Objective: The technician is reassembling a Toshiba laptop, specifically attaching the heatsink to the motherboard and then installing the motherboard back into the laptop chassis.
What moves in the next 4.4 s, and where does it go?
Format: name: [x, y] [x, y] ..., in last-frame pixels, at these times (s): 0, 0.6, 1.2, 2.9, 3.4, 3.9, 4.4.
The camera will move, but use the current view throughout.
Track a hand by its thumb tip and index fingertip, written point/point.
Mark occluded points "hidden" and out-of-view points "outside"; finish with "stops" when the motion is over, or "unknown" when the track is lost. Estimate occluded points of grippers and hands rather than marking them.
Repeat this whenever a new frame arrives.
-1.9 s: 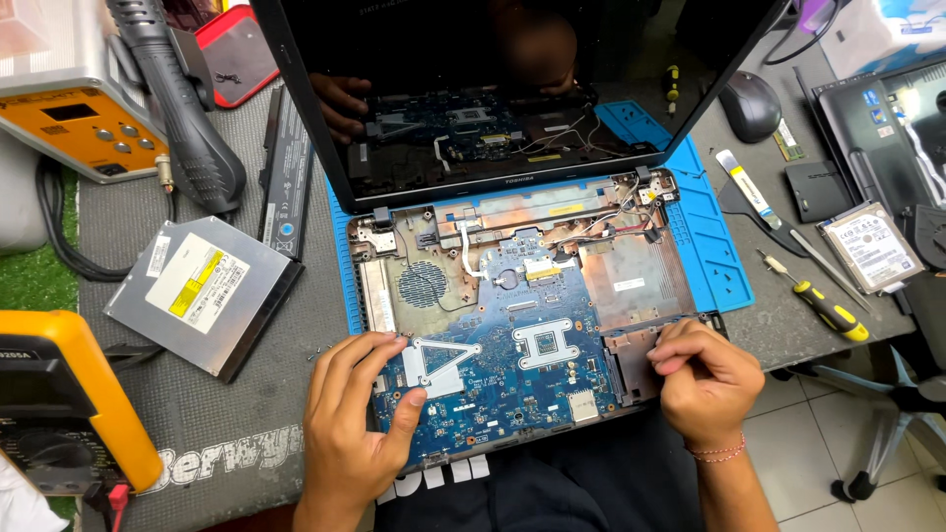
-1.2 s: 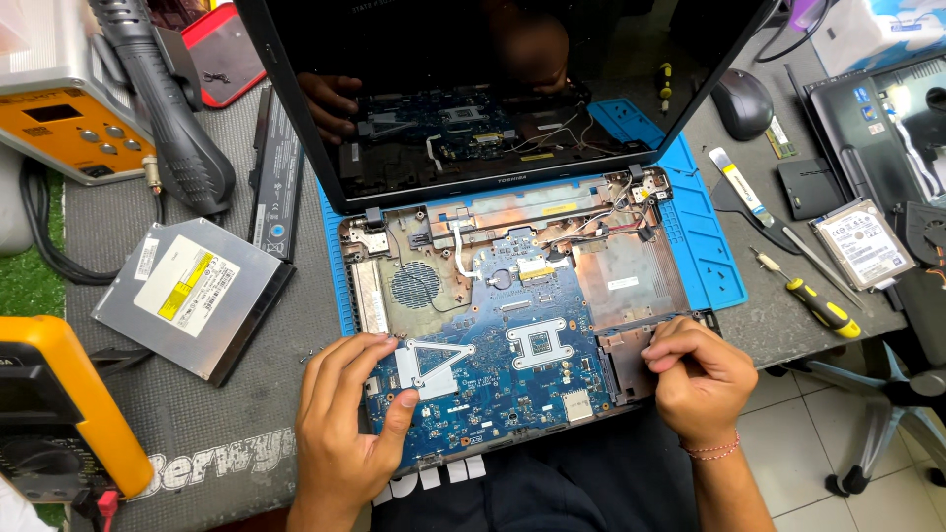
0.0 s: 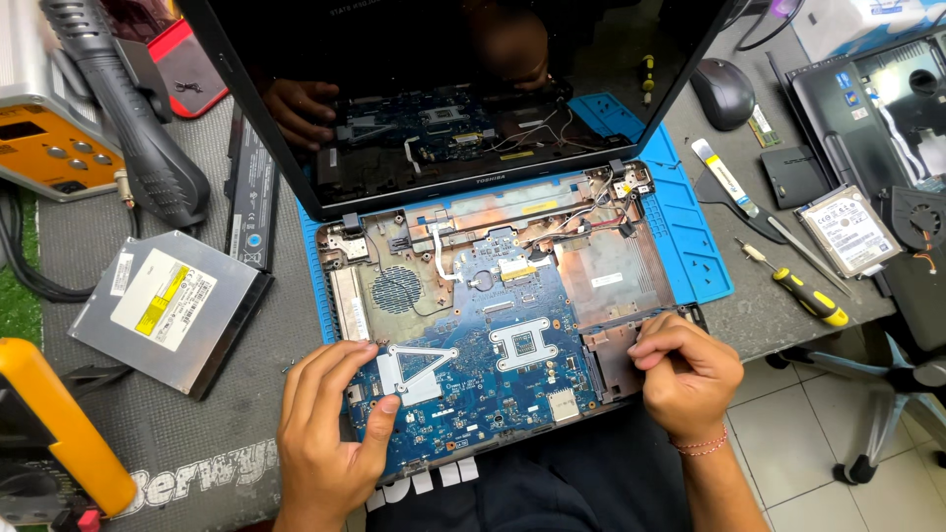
left hand: [387, 395]/[373, 354] [389, 392]/[373, 354] [390, 383]/[374, 345] [388, 400]/[350, 345] [381, 414]/[340, 359] [381, 404]/[342, 352] [373, 399]/[331, 356]

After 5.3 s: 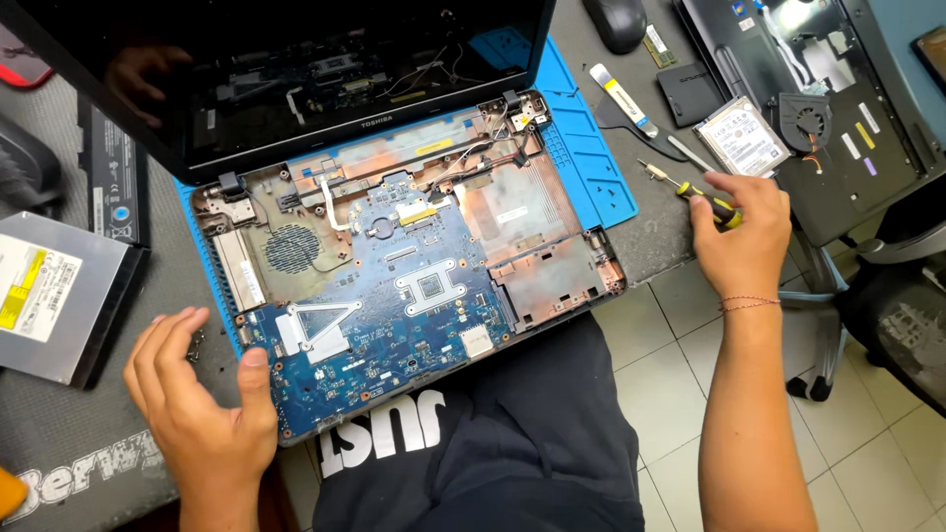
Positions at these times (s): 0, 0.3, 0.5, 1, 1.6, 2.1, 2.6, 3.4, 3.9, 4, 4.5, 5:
right hand: [701, 200]/[705, 182] [662, 188]/[671, 169] [660, 165]/[658, 162] [657, 156]/[641, 155] [622, 157]/[631, 152] [498, 151]/[500, 139] [501, 143]/[495, 126] [491, 130]/[481, 121] [493, 151]/[493, 140] [490, 155]/[496, 137] [504, 145]/[501, 128] [503, 131]/[502, 121]

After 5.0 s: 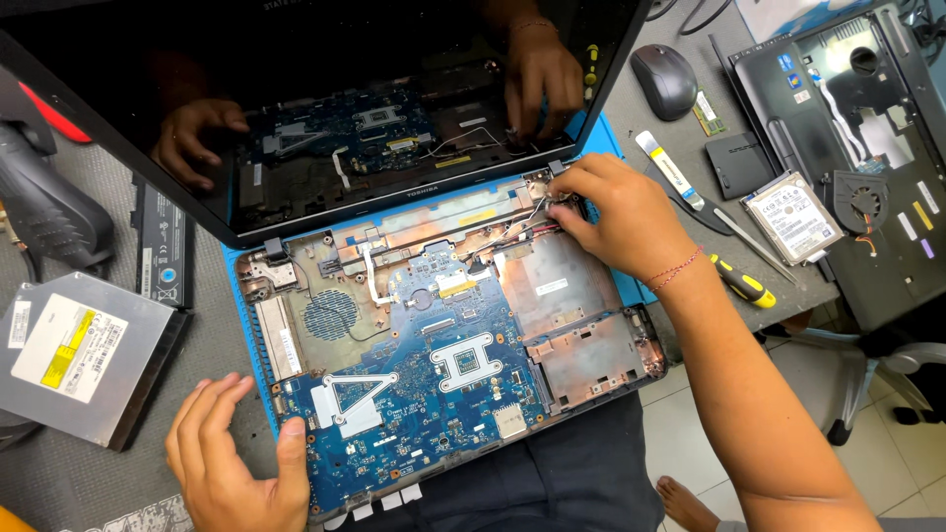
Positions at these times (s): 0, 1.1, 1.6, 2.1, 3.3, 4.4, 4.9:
bundle of thin laptop wires: [520, 226] [515, 227] [521, 227] [530, 220] [530, 223] [547, 214] [539, 218]
left hand: [289, 418]/[245, 385] [292, 419]/[246, 384] [451, 354]/[424, 311] [511, 228]/[506, 222] [509, 235]/[512, 232] [538, 220]/[535, 195] [535, 234]/[536, 198]
right hand: [555, 203]/[555, 195] [548, 212]/[544, 207] [565, 217]/[553, 210] [556, 208]/[543, 204] [562, 208]/[548, 210] [579, 204]/[561, 200] [577, 208]/[558, 203]

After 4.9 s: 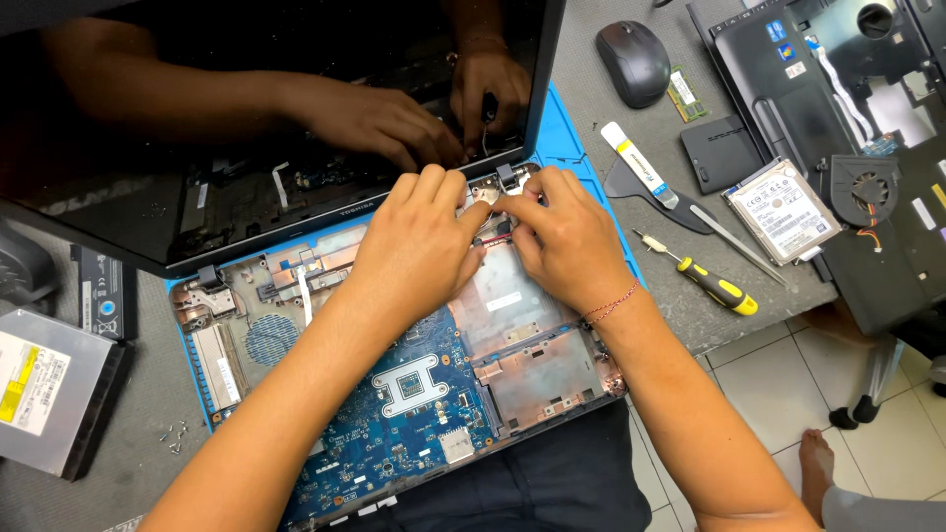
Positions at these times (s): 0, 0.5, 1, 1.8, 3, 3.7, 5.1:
bundle of thin laptop wires: [492, 225] [474, 231] [462, 240] [448, 248] [445, 248] stops
left hand: [477, 247]/[475, 209] [419, 248]/[429, 251] [410, 256]/[409, 254] [404, 255]/[413, 257] [421, 270]/[422, 264] [353, 287]/[364, 271] [374, 309]/[375, 287]
right hand: [524, 215]/[501, 212] [513, 220]/[498, 225] [506, 221]/[481, 218] [469, 243]/[462, 250] [472, 251]/[462, 255] [476, 247]/[459, 252] [474, 246]/[457, 247]

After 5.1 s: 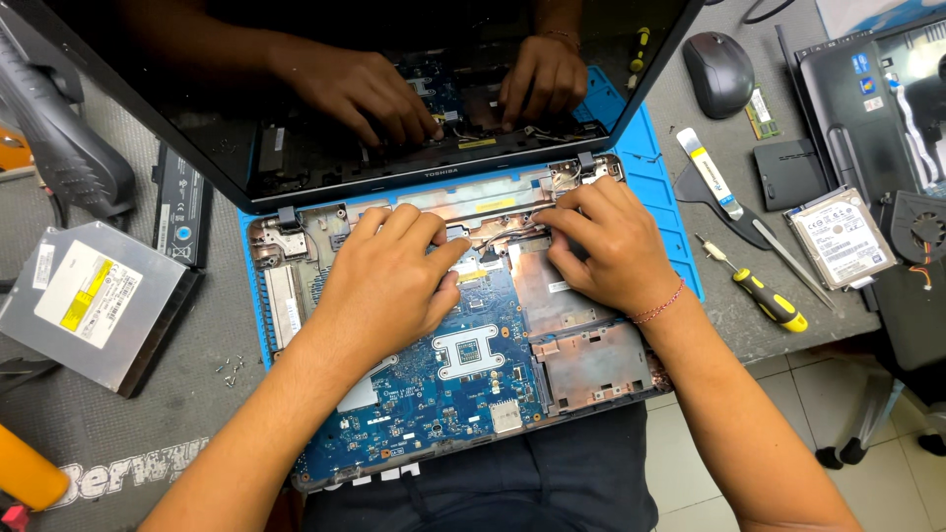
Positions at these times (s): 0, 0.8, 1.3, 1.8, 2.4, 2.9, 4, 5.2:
yellow and black screwdriver: [752, 285] [752, 285] [752, 285] [752, 285] [752, 285] [752, 285] [752, 283] [618, 405]
left hand: [456, 269]/[458, 248] [353, 246]/[367, 227] [361, 290]/[358, 278] [381, 278]/[372, 273] [392, 275]/[389, 258] [396, 282]/[404, 253] [474, 416]/[489, 342] [541, 417]/[545, 399]
right hand: [557, 223]/[541, 222] [481, 239]/[483, 237] [491, 234]/[492, 229] [691, 298]/[688, 287] [708, 292]/[706, 281] [698, 289]/[696, 279] [760, 296]/[760, 282] [660, 438]/[639, 403]

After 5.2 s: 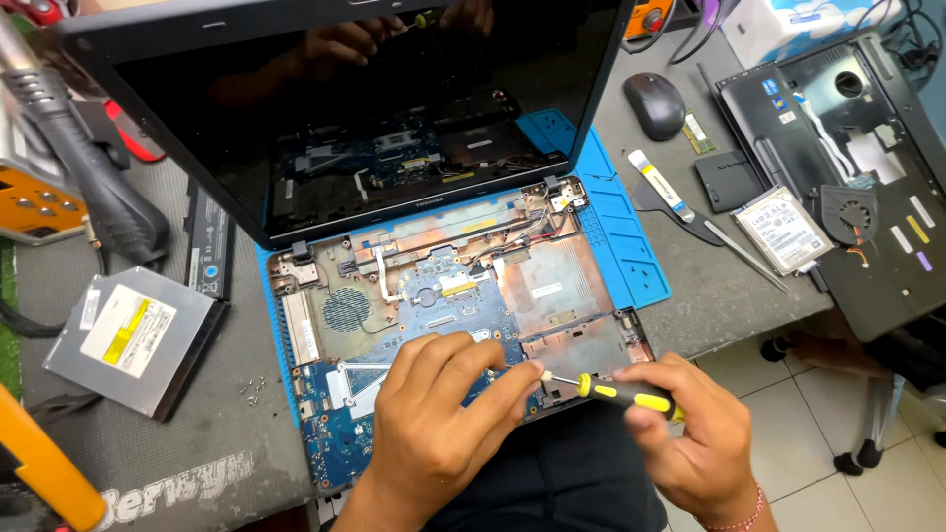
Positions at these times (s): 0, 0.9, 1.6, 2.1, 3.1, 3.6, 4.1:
yellow and black screwdriver: [603, 389] [535, 435] [510, 463] [584, 295] [412, 227] [413, 255] [396, 226]
left hand: [527, 381]/[529, 366] [443, 418]/[447, 409] [447, 461]/[449, 450] [427, 392]/[413, 343] [379, 305]/[371, 280] [426, 259]/[407, 225] [390, 228]/[402, 183]
right hand: [636, 402]/[618, 380] [560, 446]/[563, 424] [548, 456]/[553, 488] [621, 292]/[600, 264] [418, 238]/[426, 212] [433, 257]/[452, 254] [411, 245]/[423, 231]

